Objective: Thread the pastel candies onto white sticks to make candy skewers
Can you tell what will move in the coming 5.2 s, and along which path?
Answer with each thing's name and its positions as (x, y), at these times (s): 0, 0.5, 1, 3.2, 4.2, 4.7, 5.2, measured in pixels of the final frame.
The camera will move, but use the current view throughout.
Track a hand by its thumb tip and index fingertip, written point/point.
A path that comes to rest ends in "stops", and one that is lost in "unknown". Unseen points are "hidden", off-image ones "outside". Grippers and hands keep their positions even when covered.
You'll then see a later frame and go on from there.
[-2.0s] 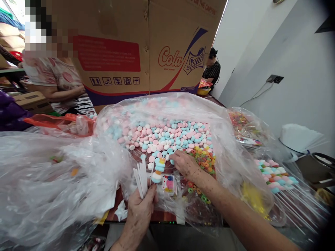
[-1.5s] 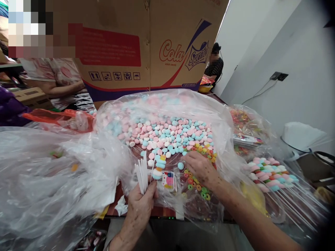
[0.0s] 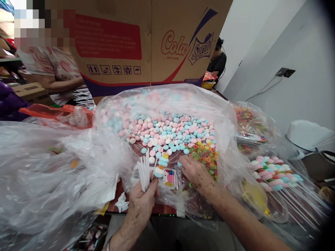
bundle of white sticks: (144, 173) (159, 175) (160, 175) (144, 171) (146, 173) (141, 174) (143, 173)
skewer with blue candies: (161, 166) (170, 172) (172, 171) hidden hidden hidden hidden
round blue candy: (180, 164) (185, 156) (181, 156) hidden hidden hidden hidden
left hand: (157, 179)/(156, 191) (162, 184)/(163, 194) (164, 183)/(166, 190) (161, 179)/(158, 175) (158, 178)/(159, 180) stops
right hand: (184, 166)/(178, 166) (186, 156)/(185, 153) (183, 157)/(180, 150) (294, 153)/(289, 150) (168, 156)/(166, 158) (151, 161)/(149, 163) (156, 157)/(152, 159)

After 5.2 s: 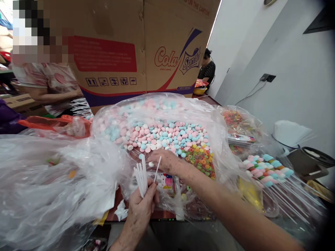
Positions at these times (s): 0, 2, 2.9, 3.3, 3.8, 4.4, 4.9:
bundle of white sticks: (141, 178) hidden (149, 180) (162, 184) (160, 183) (157, 182) (157, 181)
white skewer stick: (157, 172) hidden (163, 173) (170, 177) (168, 179) stops
green candy ring: hidden hidden hidden (180, 166) (182, 157) (182, 157) hidden
right hand: (153, 163)/(150, 164) (185, 176)/(183, 179) (186, 176)/(184, 178) (180, 167)/(182, 162) (181, 161)/(183, 158) (183, 164)/(181, 166) (178, 168)/(177, 171)

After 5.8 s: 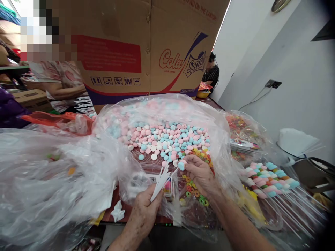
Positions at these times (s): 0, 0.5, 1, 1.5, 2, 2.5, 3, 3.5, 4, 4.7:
white skewer stick: (171, 176) (170, 176) (168, 178) (163, 179) (167, 177) (166, 176) (166, 176) (166, 176) (166, 176) (170, 178)
pink and blue candy: (182, 165) (179, 165) (175, 169) (163, 181) (164, 182) (163, 182) (163, 182) (163, 182) (163, 182) (168, 185)
left hand: (162, 190)/(163, 199) (163, 190)/(163, 202) (162, 191)/(165, 195) (160, 189)/(160, 198) (159, 189)/(159, 202) (160, 190)/(158, 206) (161, 190)/(158, 204) (160, 189)/(158, 204) (160, 190)/(158, 202) (162, 191)/(167, 193)
right hand: (184, 164)/(185, 162) (181, 164)/(181, 162) (177, 170)/(172, 165) (172, 177)/(164, 168) (192, 160)/(190, 162) (188, 161)/(186, 164) (186, 162)/(185, 167) (186, 164)/(185, 169) (181, 172)/(181, 177) (180, 168)/(179, 163)

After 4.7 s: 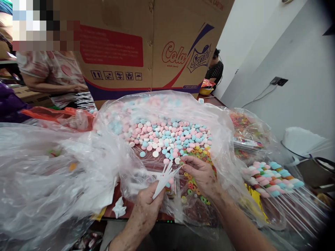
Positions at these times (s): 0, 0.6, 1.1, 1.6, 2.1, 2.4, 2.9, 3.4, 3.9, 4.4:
bundle of white sticks: (163, 181) (161, 181) (155, 178) (156, 178) (156, 178) (156, 178) (161, 181) (163, 179) (161, 181) (161, 182)
pink and blue candy: (170, 182) (169, 181) (163, 178) (164, 179) (164, 179) (164, 179) (168, 181) stops
greenish candy ring: (182, 164) (172, 175) (166, 173) (167, 173) (167, 172) (168, 173) (171, 175) hidden hidden hidden
left hand: (164, 188)/(168, 190) (162, 187)/(168, 186) (161, 186)/(159, 203) (161, 186)/(160, 200) (160, 186)/(159, 201) (161, 186)/(160, 200) (163, 186)/(165, 196) (164, 187)/(166, 193) stops
right hand: (182, 166)/(181, 161) (178, 178)/(170, 173) (178, 156)/(175, 154) (180, 167)/(175, 168) (181, 166)/(178, 167) (179, 170)/(174, 169) (182, 164)/(179, 160) (181, 162)/(177, 156) (179, 167)/(173, 160) (180, 164)/(174, 157)

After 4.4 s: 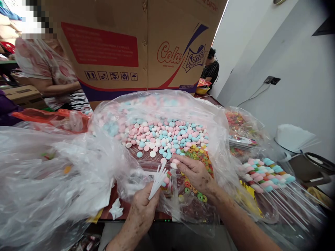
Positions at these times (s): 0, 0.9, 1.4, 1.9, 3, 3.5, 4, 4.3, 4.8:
bundle of white sticks: (158, 181) (154, 180) (151, 178) (151, 179) (156, 173) (156, 173) (156, 172) (150, 176) (146, 177)
white skewer stick: (168, 175) (164, 176) (162, 174) (163, 173) hidden hidden hidden (159, 171) (159, 171)
pink and blue candy: (165, 181) (160, 182) (159, 179) (159, 180) hidden hidden hidden (157, 177) (157, 178)
pink and white candy: (175, 164) (164, 175) (165, 169) (165, 170) hidden hidden hidden (160, 166) (161, 167)
red candy piece: hidden hidden hidden (182, 162) hidden (82, 150) hidden hidden hidden
left hand: (160, 188)/(165, 191) (158, 188)/(160, 195) (157, 186)/(155, 202) (157, 186)/(156, 200) (159, 185)/(161, 179) unknown
right hand: (176, 163)/(171, 156) (169, 178)/(160, 166) (184, 171)/(184, 175) (186, 163)/(182, 164) unknown

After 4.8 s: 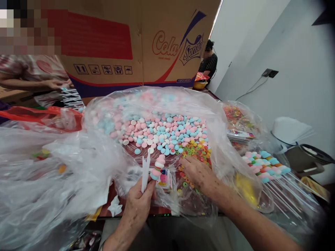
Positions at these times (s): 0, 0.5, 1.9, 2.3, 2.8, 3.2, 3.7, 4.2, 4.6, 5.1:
bundle of white sticks: (145, 174) (145, 174) (145, 175) (151, 176) (158, 178) (157, 179) (154, 179) (137, 176) stops
white skewer stick: (158, 168) (159, 169) (159, 169) (163, 171) (168, 173) (168, 174) (165, 175) (153, 167) stops
pink and blue candy: (155, 175) (156, 175) (156, 176) (159, 177) (164, 181) (164, 181) (162, 180) (151, 175) stops
pink and white candy: (160, 163) (161, 164) (161, 164) (165, 166) (171, 170) (170, 170) (167, 172) (154, 164) stops
orange candy ring: hidden hidden hidden (182, 170) (178, 160) (175, 164) (171, 168) (157, 158) stops
left hand: (155, 180)/(154, 194) (156, 181)/(155, 196) (156, 182)/(154, 196) (157, 184)/(158, 196) (160, 184)/(159, 198) (159, 184)/(161, 194) (158, 185)/(157, 198) (149, 178)/(150, 196) (150, 178)/(150, 193) (149, 178)/(151, 193)
right hand: (188, 170)/(183, 168) (184, 165)/(183, 169) (182, 177)/(180, 180) (181, 169)/(180, 168) (177, 163)/(176, 157) (181, 165)/(174, 161) (176, 172)/(166, 167) (172, 148)/(169, 150) (170, 158)/(165, 159) (163, 158)/(161, 156)

